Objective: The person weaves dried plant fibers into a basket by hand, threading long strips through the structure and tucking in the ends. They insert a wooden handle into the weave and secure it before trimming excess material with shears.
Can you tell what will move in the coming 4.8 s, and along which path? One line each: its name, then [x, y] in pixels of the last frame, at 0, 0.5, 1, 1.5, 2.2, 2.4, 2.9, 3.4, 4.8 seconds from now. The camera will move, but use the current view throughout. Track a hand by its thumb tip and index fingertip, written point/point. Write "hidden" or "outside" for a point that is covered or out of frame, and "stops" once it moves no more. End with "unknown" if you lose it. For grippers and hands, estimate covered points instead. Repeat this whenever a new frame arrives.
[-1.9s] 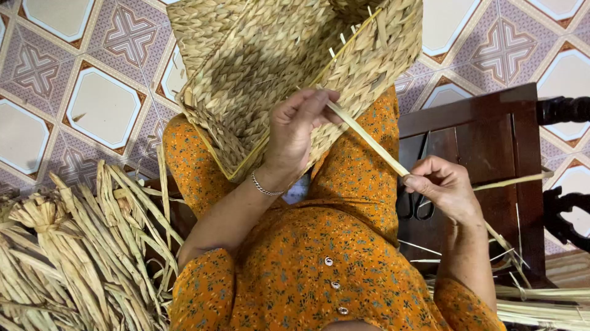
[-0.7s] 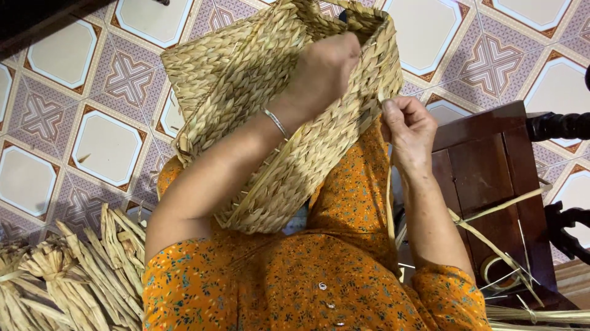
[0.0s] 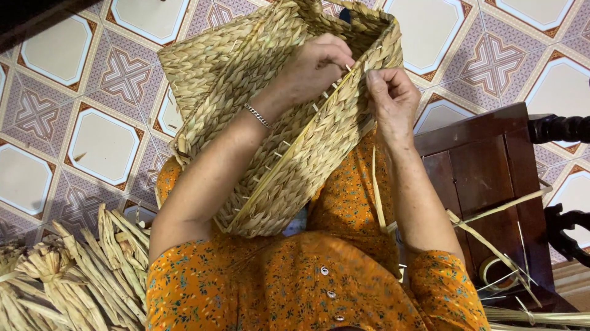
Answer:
long dried fiber strip: [375, 175] [374, 175] [378, 172] [378, 171] [383, 158] [385, 158] [397, 156] [353, 139] [251, 32]
left hand: [337, 67]/[348, 67] [352, 72]/[354, 66] [342, 73]/[355, 56] [355, 61]/[360, 59] [362, 58]/[358, 69] [362, 66]/[358, 71] [356, 67]/[348, 69] [360, 60]/[349, 71] unknown
right hand: [372, 74]/[371, 82] [368, 67]/[371, 76] [365, 70]/[374, 76] [367, 63]/[371, 77] [368, 70]/[374, 79] [374, 74]/[374, 78] [376, 102]/[386, 113] [370, 79]/[364, 81] [363, 79]/[369, 79]

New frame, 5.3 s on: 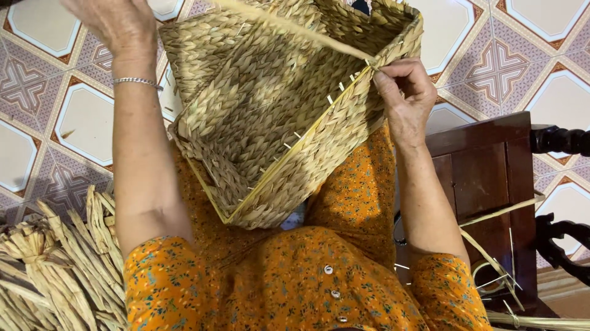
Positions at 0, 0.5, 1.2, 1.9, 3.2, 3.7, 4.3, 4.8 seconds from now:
long dried fiber strip: [277, 20] [298, 21] [315, 16] [331, 14] [347, 15] [376, 92] [397, 148] [390, 149]
left hand: outside [326, 26]/[326, 33] [358, 63]/[358, 54] [360, 70]/[358, 61] [373, 64]/[371, 57] [369, 63]/[370, 47] [371, 66]/[367, 63] [374, 65]/[366, 66]
right hand: [377, 74]/[383, 74] [378, 73]/[381, 70] [373, 72]/[381, 68] [374, 74]/[383, 70] [387, 97]/[392, 105] [412, 189]/[419, 187] [426, 226]/[431, 225] [387, 110]/[377, 113]

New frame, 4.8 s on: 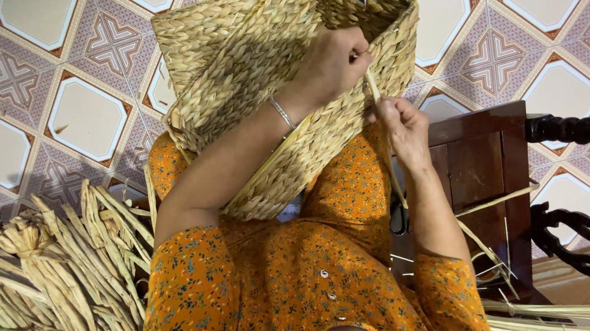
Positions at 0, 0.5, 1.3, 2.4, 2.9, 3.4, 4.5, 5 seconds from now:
long dried fiber strip: [387, 143] [388, 139] [315, 62] [287, 12] [294, 24] [300, 11] [324, 9] [337, 9]
left hand: [371, 56]/[363, 58] [357, 65]/[355, 70] [343, 29]/[344, 50] unknown
right hand: [384, 103]/[374, 106] [385, 126]/[384, 140] [369, 58]/[374, 38] [365, 77]/[384, 36] [366, 75]/[385, 34] [366, 76]/[386, 36] [363, 71]/[374, 71] [380, 72]/[382, 79]

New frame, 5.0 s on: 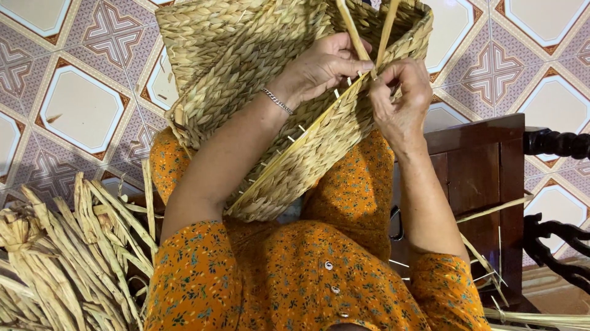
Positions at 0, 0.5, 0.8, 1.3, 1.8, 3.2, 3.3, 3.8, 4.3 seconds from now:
long dried fiber strip: [346, 13] [345, 13] [351, 14] [374, 82] [375, 130] [377, 141] [374, 141] [382, 148] [464, 89]
left hand: [368, 65]/[368, 51] [368, 69]/[370, 64] [368, 67]/[368, 52] [368, 73]/[378, 27] [368, 71]/[376, 43] [361, 69]/[354, 83] [357, 74]/[354, 82] [363, 73]/[360, 69] [358, 68]/[343, 77]
right hand: [384, 77]/[387, 84] [377, 80]/[383, 78] [385, 94]/[389, 94] [391, 178]/[391, 178] [401, 238]/[394, 233] [386, 143]/[377, 137] [376, 132]/[368, 138] [381, 151]/[392, 157] [417, 116]/[414, 120]

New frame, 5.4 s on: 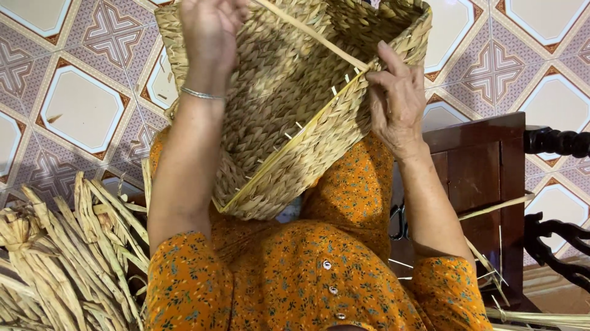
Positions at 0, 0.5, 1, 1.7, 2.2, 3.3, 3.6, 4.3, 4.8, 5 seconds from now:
long dried fiber strip: [281, 15] [277, 18] [282, 12] [297, 7] [314, 9] [330, 10] [327, 10] [305, 10] [297, 9] [307, 9]

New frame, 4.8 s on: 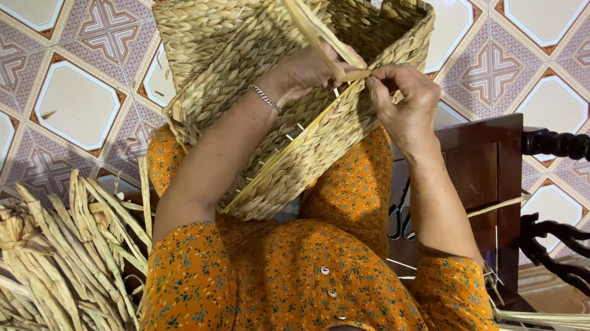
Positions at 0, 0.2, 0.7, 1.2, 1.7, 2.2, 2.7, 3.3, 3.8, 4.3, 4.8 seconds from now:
long dried fiber strip: [297, 9] [307, 10] [301, 9] [330, 9] [372, 109] [379, 152] [374, 154] [360, 158] [356, 164] [289, 95] [266, 24]
left hand: [358, 77]/[361, 62] [362, 76]/[362, 78] [358, 77]/[359, 70] [356, 74]/[344, 67] [354, 77]/[358, 29] [359, 76]/[360, 62] [373, 72]/[355, 79] [356, 79]/[350, 81] [353, 113]/[372, 70] [318, 43]/[331, 46] outside
right hand: [374, 74]/[374, 78] [383, 74]/[378, 80] [377, 79]/[379, 83] [380, 85]/[383, 92] [399, 176]/[399, 181] [400, 247]/[401, 245] [399, 194]/[397, 176] [356, 143]/[366, 157] [355, 160]/[356, 170] [363, 70]/[360, 68] [358, 84]/[359, 60]

